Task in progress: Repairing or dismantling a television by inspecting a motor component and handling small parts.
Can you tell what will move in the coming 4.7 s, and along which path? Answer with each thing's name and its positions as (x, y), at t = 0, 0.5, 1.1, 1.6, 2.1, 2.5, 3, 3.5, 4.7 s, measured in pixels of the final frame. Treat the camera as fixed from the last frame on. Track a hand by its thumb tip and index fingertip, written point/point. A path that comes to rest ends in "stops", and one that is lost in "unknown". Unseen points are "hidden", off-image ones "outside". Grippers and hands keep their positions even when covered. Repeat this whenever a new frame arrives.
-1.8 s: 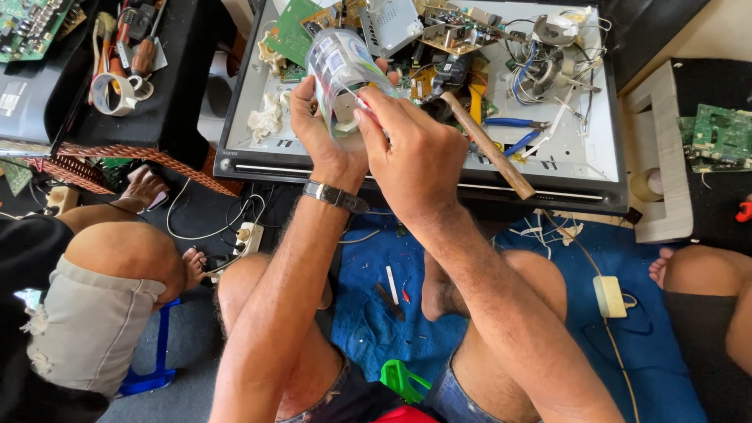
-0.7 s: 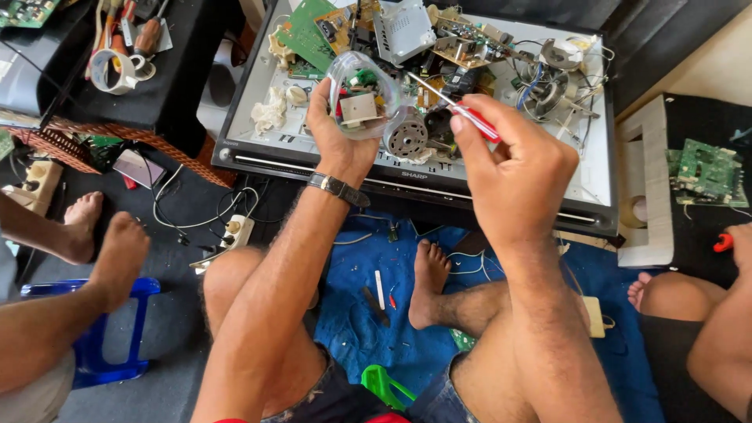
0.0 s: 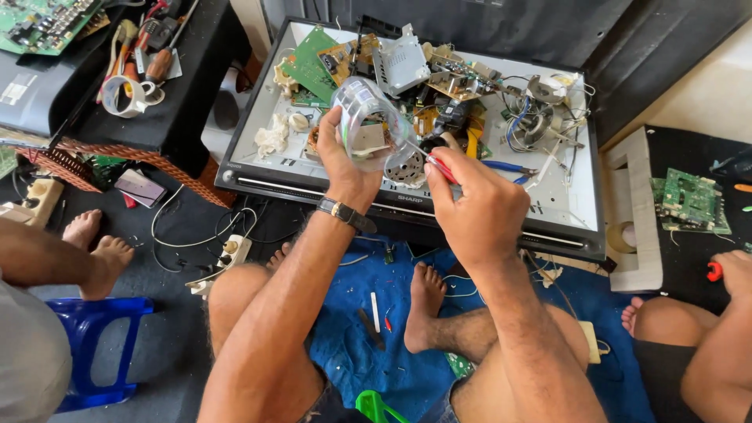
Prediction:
clear plastic jar of small parts: (370, 125) (372, 127) (370, 131) (377, 139) (371, 136) (371, 137) (370, 139) (366, 136) (374, 135)
small red-handled screwdriver: (434, 161) (429, 161) (440, 162) (433, 169) (425, 170) (424, 169) (420, 171) (433, 169) (400, 166)
left hand: (334, 110)/(354, 102) (336, 110)/(355, 102) (335, 113)/(353, 106) (338, 117)/(354, 112) (337, 113)/(351, 112) (336, 113)/(351, 114) (337, 115)/(351, 117) (335, 115)/(349, 115) (353, 121)/(357, 126)
right hand: (429, 162)/(433, 151) (423, 162)/(428, 153) (433, 160)/(436, 150) (427, 166)/(430, 158) (417, 170)/(422, 161) (418, 170)/(422, 161) (410, 169)/(414, 163) (426, 166)/(428, 161) (390, 172)/(393, 168)

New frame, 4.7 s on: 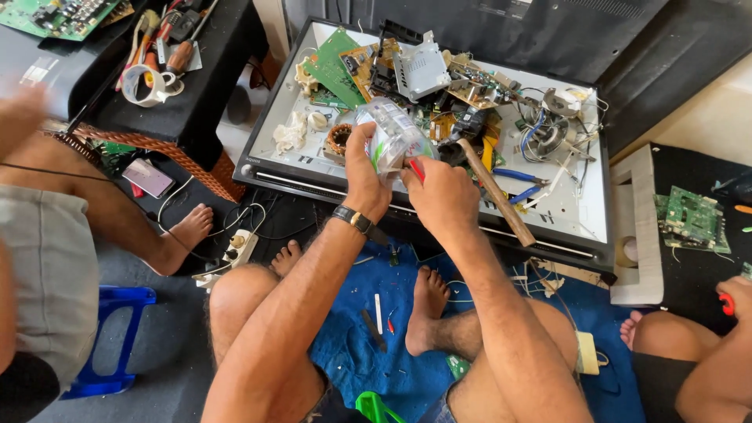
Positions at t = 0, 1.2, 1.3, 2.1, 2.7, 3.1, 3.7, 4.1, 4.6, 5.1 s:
clear plastic jar of small parts: (390, 136) (360, 294) (365, 307) (361, 298) (367, 284) stops
small red-handled screwdriver: (415, 168) (533, 151) (528, 151) (497, 147) (492, 130) (466, 134) (466, 146) stops
left hand: (370, 122)/(373, 127) (371, 268)/(377, 281) (377, 283)/(383, 296) (365, 279)/(366, 285) (421, 213)/(417, 209) (440, 154)/(435, 145) (432, 148)/(434, 156) (431, 146)/(431, 166) (433, 149)/(434, 160) (437, 153)/(433, 162)
right hand: (405, 174)/(407, 170) (500, 155)/(504, 155) (493, 155)/(498, 154) (468, 157)/(474, 147) (467, 136)/(468, 134) (444, 141)/(446, 141) (444, 153)/(447, 151) stops

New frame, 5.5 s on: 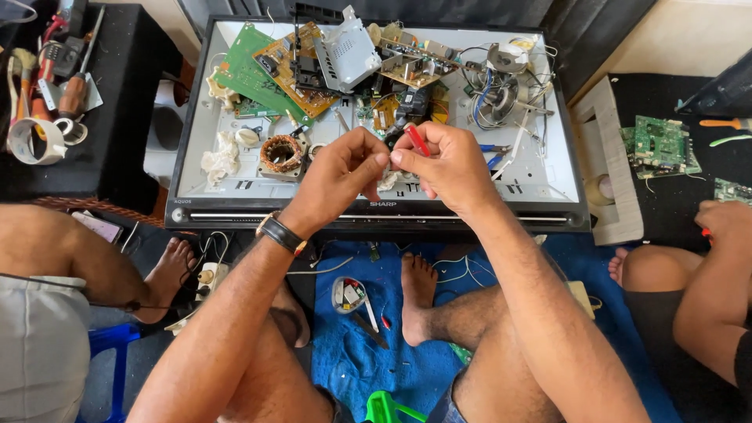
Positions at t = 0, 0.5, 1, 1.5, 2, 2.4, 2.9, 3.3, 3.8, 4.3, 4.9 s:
small red-handled screwdriver: (417, 141) (407, 141) (399, 152) (422, 155) (440, 151) (428, 153) (418, 138) (404, 148) (398, 149) (394, 154) (397, 146)
left hand: (385, 151)/(385, 159) (375, 141)/(369, 173) (373, 139)/(373, 180) (369, 170)/(333, 154) (366, 172)/(334, 145) (369, 150)/(345, 151) (351, 126)/(351, 149) (351, 121)/(355, 147) (352, 122)/(351, 148) (353, 126)/(350, 151) (342, 116)/(345, 143)
right hand: (396, 157)/(398, 149) (396, 146)/(393, 152) (381, 174)/(383, 161) (401, 143)/(396, 134) (417, 136)/(416, 132) (408, 140)/(406, 134) (396, 144)/(399, 142) (384, 160)/(388, 153) (380, 156)/(385, 148) (383, 162)/(384, 156) (382, 156)/(380, 150)

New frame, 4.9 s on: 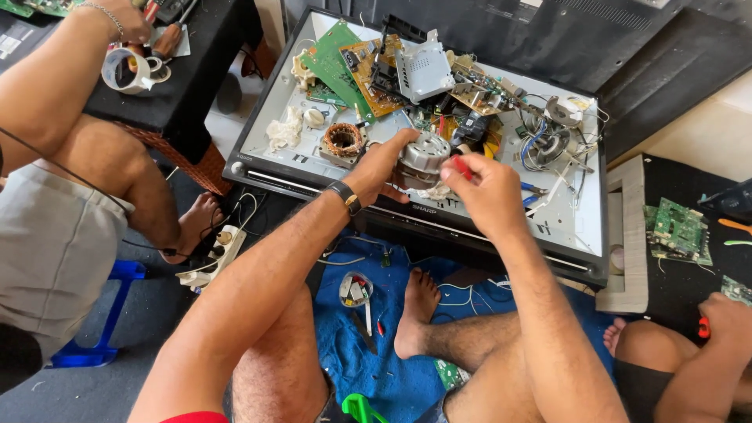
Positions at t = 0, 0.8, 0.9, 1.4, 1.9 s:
small red-handled screwdriver: (462, 168) (489, 167) (489, 168) (482, 177) (497, 171)
silver cylindrical electric motor: (423, 160) (412, 134) (410, 134) stops
left hand: (420, 130)/(409, 155) (398, 105)/(420, 132) (392, 101)/(420, 130) (387, 99)/(425, 126) (383, 99)/(416, 124)
right hand: (445, 174)/(445, 168) (476, 168)/(475, 171) (475, 170)/(475, 172) (471, 178)/(468, 179) (484, 171)/(481, 170)

